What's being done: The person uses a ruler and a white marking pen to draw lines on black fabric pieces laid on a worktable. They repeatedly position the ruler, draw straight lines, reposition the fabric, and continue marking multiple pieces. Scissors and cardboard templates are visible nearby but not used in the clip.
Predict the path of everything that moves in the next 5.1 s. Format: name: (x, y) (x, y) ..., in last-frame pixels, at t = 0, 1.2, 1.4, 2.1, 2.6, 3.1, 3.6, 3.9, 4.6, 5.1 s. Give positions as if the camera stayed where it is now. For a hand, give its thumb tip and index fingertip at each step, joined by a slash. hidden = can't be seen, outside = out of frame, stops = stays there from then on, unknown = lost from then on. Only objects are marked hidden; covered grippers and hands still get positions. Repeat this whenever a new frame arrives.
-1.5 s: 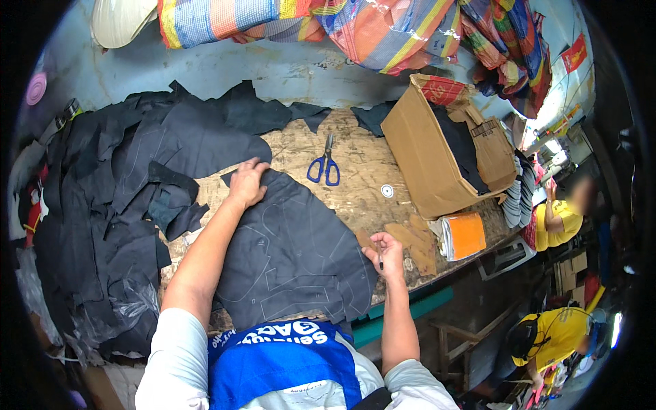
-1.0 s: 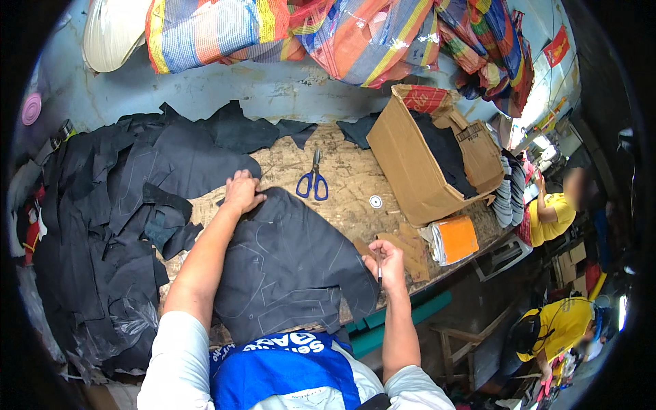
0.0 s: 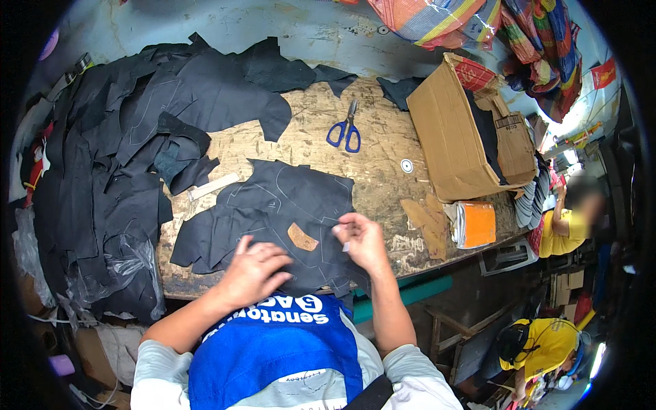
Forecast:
marking pen: (344, 227) (332, 223) (319, 225) (316, 220) (346, 244) (300, 247) (332, 250) (328, 250) (291, 264) (436, 244)
small brown cardboard template: (301, 237) (294, 231) (293, 230) (293, 230) (299, 234) (286, 245) (273, 258) (271, 259) (275, 255) (430, 237)
jagged black fabric piece: (277, 251) (261, 243) (261, 243) (261, 243) (261, 243) (261, 243) (261, 243) (261, 243) (261, 243) (300, 246)
left hand: (286, 280)/(287, 261) (310, 281)/(305, 243) (309, 282)/(304, 245) (306, 281)/(304, 246) (305, 277)/(307, 243) (293, 268)/(301, 209) (273, 279)/(281, 254) (271, 276)/(278, 255) (270, 252)/(272, 227) (234, 241)/(221, 199)
right hand: (331, 230)/(336, 219) (307, 228)/(308, 227) (296, 234)/(297, 233) (297, 218)/(299, 219) (323, 239)/(325, 240) (294, 249)/(294, 243) (310, 243)/(312, 241) (308, 243)/(309, 241) (284, 264)/(283, 254) (432, 237)/(444, 231)

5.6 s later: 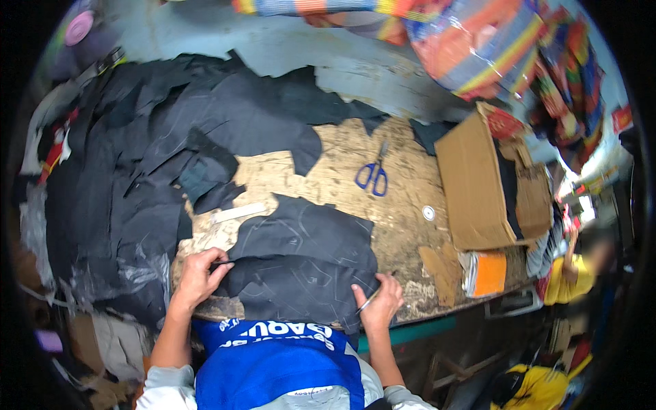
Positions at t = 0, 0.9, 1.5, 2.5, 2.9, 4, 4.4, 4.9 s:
marking pen: (369, 298) (324, 252) (349, 238) (374, 243) (430, 250) (308, 265) (288, 254) (316, 221)
white ruler strip: (239, 212) (233, 202) (248, 270) (284, 233) (227, 223) (245, 262) (250, 258) (252, 255)
jagged black fabric piece: (294, 287) (282, 260) (293, 253) (330, 240) (315, 238) (290, 287) (263, 292) (263, 292)
left hand: (229, 267)/(223, 262) (229, 218)/(215, 213) (256, 283)/(245, 274) (283, 250)/(271, 248) (240, 239)/(238, 238) (235, 282)/(226, 272) (280, 304)/(272, 272) (288, 304)/(276, 267)
right hand: (357, 286)/(379, 277) (302, 253)/(313, 235) (323, 242)/(348, 223) (353, 232)/(367, 232) (394, 231)/(401, 235) (279, 263)/(282, 243) (270, 250)/(274, 239) (296, 212)/(292, 205)

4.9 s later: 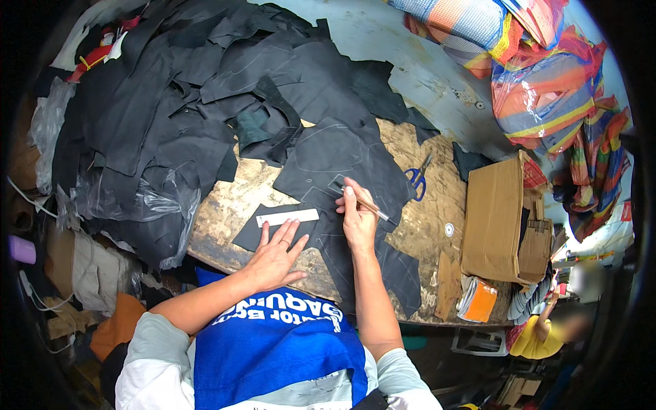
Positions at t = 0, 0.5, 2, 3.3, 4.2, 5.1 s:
marking pen: (364, 203) (289, 209) (340, 217) (333, 220) (341, 250) (342, 238)
white ruler strip: (287, 217) (290, 217) (309, 215) (287, 216) (287, 231) (285, 234)
left hand: (305, 276)/(304, 236) (307, 275)/(305, 238) (314, 222)/(303, 215) (306, 248)/(301, 220) (303, 282)/(298, 246) (308, 289)/(303, 252)
right hand: (349, 188)/(344, 181) (267, 220)/(270, 219) (325, 209)/(326, 212) (320, 215)/(321, 216) (325, 233)/(332, 224) (314, 229)/(311, 221)

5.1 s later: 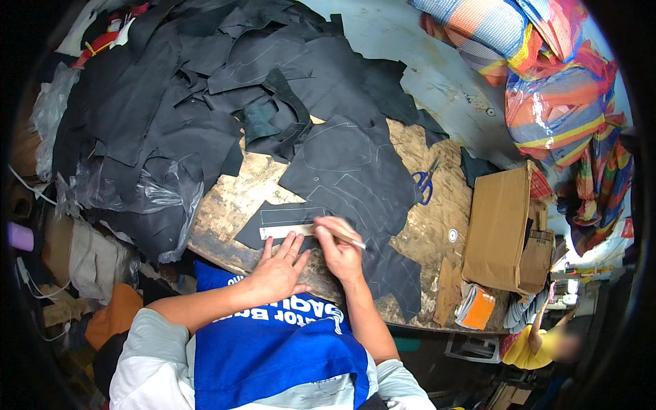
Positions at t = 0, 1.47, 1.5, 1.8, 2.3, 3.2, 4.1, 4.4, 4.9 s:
marking pen: (346, 239) (344, 238) (344, 240) (302, 243) (348, 232) (306, 239) (359, 239) (412, 285) (411, 278)
white ruler strip: (288, 232) (290, 233) (290, 233) (293, 231) (303, 230) (268, 260) (295, 271) (253, 209) (236, 204)
jagged black fabric piece: (364, 262) (364, 262) (364, 262) (364, 262) (364, 262) (364, 262) (364, 262) (345, 256) (348, 251)
left hand: (309, 289)/(306, 251) (304, 274)/(307, 240) (305, 271)/(307, 239) (311, 203)/(301, 215) (314, 221)/(305, 221) (305, 305)/(304, 272) (284, 278)/(299, 260) (234, 222)/(245, 208) (237, 212)/(233, 196)
right hand: (319, 229)/(316, 220) (327, 229)/(329, 232) (327, 232)/(330, 234) (277, 244)/(279, 242) (335, 229)/(336, 231) (284, 234)/(285, 233) (329, 227)/(329, 225) (411, 272)/(422, 269) (405, 271)/(412, 268)

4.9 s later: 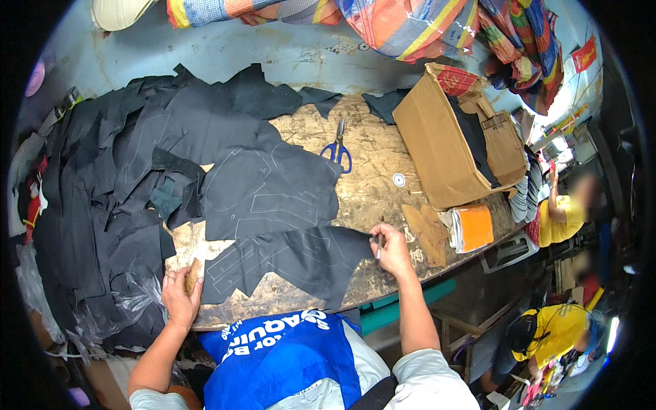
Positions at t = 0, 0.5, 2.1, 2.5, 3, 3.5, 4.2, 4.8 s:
marking pen: (379, 245) hidden hidden (289, 180) (295, 189) (507, 139) (276, 200) (526, 110)
jagged black fabric piece: (295, 260) (472, 152) hidden hidden hidden hidden hidden hidden
marked black fabric scrap: hidden hidden (278, 187) (270, 183) (273, 185) (483, 157) hidden hidden
marked black fabric scrap: hidden hidden hidden hidden hidden (259, 186) (253, 185) (490, 95)
right hand: (370, 242)/(373, 235) (527, 111)/(524, 103) (424, 135)/(421, 136) (277, 193)/(284, 167) (288, 190)/(294, 178) (503, 133)/(519, 137) (269, 210)/(261, 191) (528, 109)/(526, 91)

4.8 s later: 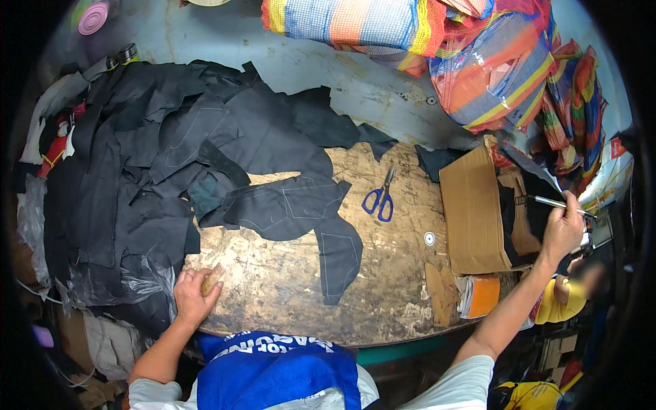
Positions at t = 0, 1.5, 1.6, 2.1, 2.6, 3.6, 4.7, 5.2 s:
marking pen: (562, 206) (399, 212) (334, 217) (336, 218) (542, 220) (387, 282) (436, 230) (323, 277)
white ruler strip: (211, 280) (234, 276) (255, 269) (267, 272) stops
T-shaped black fabric piece: (339, 256) (339, 256) (339, 256) (320, 230) (515, 232) (496, 233) hidden hidden
triangular black fabric piece: (192, 137) (192, 137) (192, 137) (192, 137) (195, 134) (295, 247) (407, 210) (512, 205)
left hand: (219, 286)/(209, 274) (238, 280)/(231, 270) (261, 278)/(255, 267) (272, 263)/(265, 243) (180, 151)/(172, 140) (266, 222)/(262, 214) (266, 228)/(247, 202) (239, 197)/(227, 190)
right hand: (564, 206)/(567, 188) (396, 206)/(398, 206) (326, 215)/(347, 209) (331, 221)/(343, 211) (537, 215)/(556, 216) (383, 264)/(389, 261) (440, 209)/(444, 204) (315, 264)/(309, 250)

